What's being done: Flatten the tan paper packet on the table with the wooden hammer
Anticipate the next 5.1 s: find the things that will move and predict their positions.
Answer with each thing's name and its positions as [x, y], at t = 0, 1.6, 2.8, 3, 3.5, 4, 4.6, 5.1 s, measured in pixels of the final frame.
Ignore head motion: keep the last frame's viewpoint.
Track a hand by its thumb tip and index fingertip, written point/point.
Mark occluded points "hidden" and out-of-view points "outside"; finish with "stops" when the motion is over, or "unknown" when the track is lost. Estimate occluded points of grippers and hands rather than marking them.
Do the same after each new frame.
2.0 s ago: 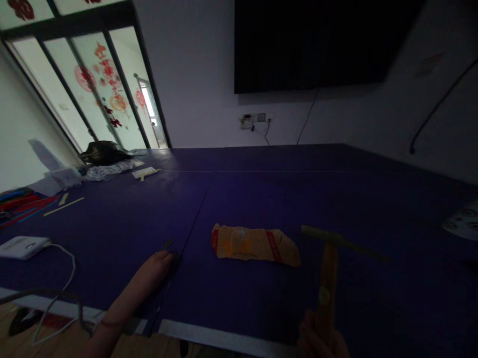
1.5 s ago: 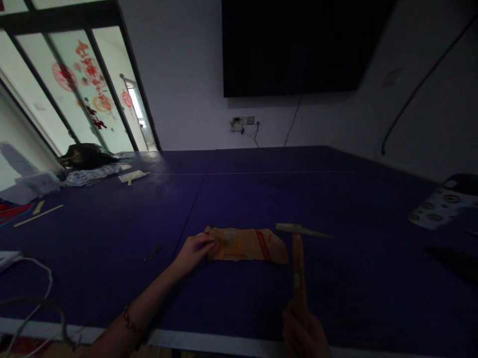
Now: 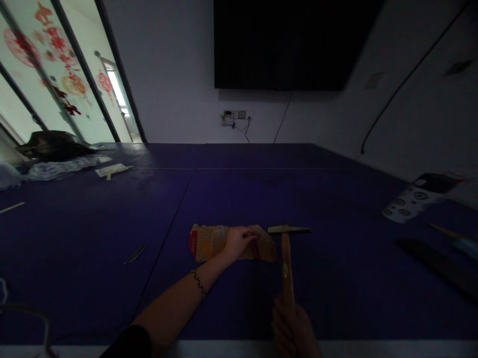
wooden-handled hammer: [287, 259] hidden [283, 250] [302, 254] [293, 254] [293, 253] stops
left hand: [256, 237]/[256, 238] [258, 241]/[259, 241] [259, 242]/[259, 241] [258, 243]/[257, 240] [256, 247]/[252, 225] [165, 267]/[158, 251] [154, 274]/[144, 260] [142, 274]/[151, 262]

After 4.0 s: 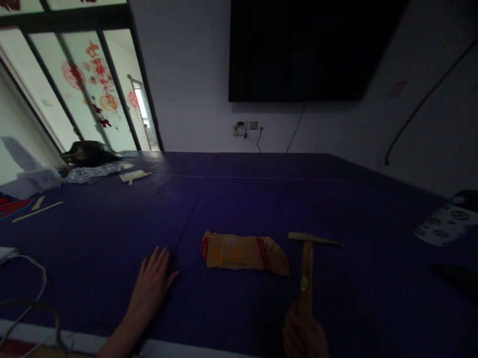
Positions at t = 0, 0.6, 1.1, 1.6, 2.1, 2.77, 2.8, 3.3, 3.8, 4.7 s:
wooden-handled hammer: [307, 268] [305, 269] [304, 269] [303, 270] [301, 269] [300, 270] [300, 270] [299, 270] stops
small metal nail: hidden hidden hidden hidden hidden hidden hidden hidden [189, 241] [265, 249]
left hand: [177, 270]/[171, 254] [167, 277]/[158, 262] [156, 275]/[164, 264] [156, 274]/[167, 262] [156, 273]/[165, 262] [154, 272]/[167, 262] [153, 272]/[167, 262] [158, 259]/[164, 254] [184, 243]/[185, 245] [265, 253]/[268, 254]

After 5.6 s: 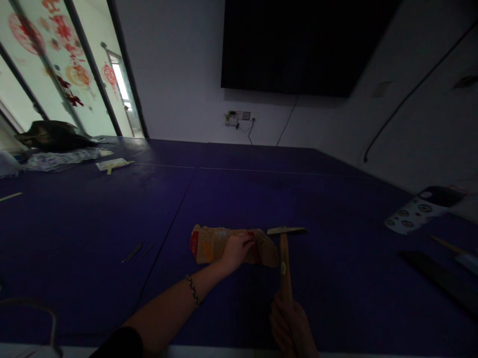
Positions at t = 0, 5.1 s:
right hand: [276, 296]/[276, 309] [285, 305]/[286, 316]

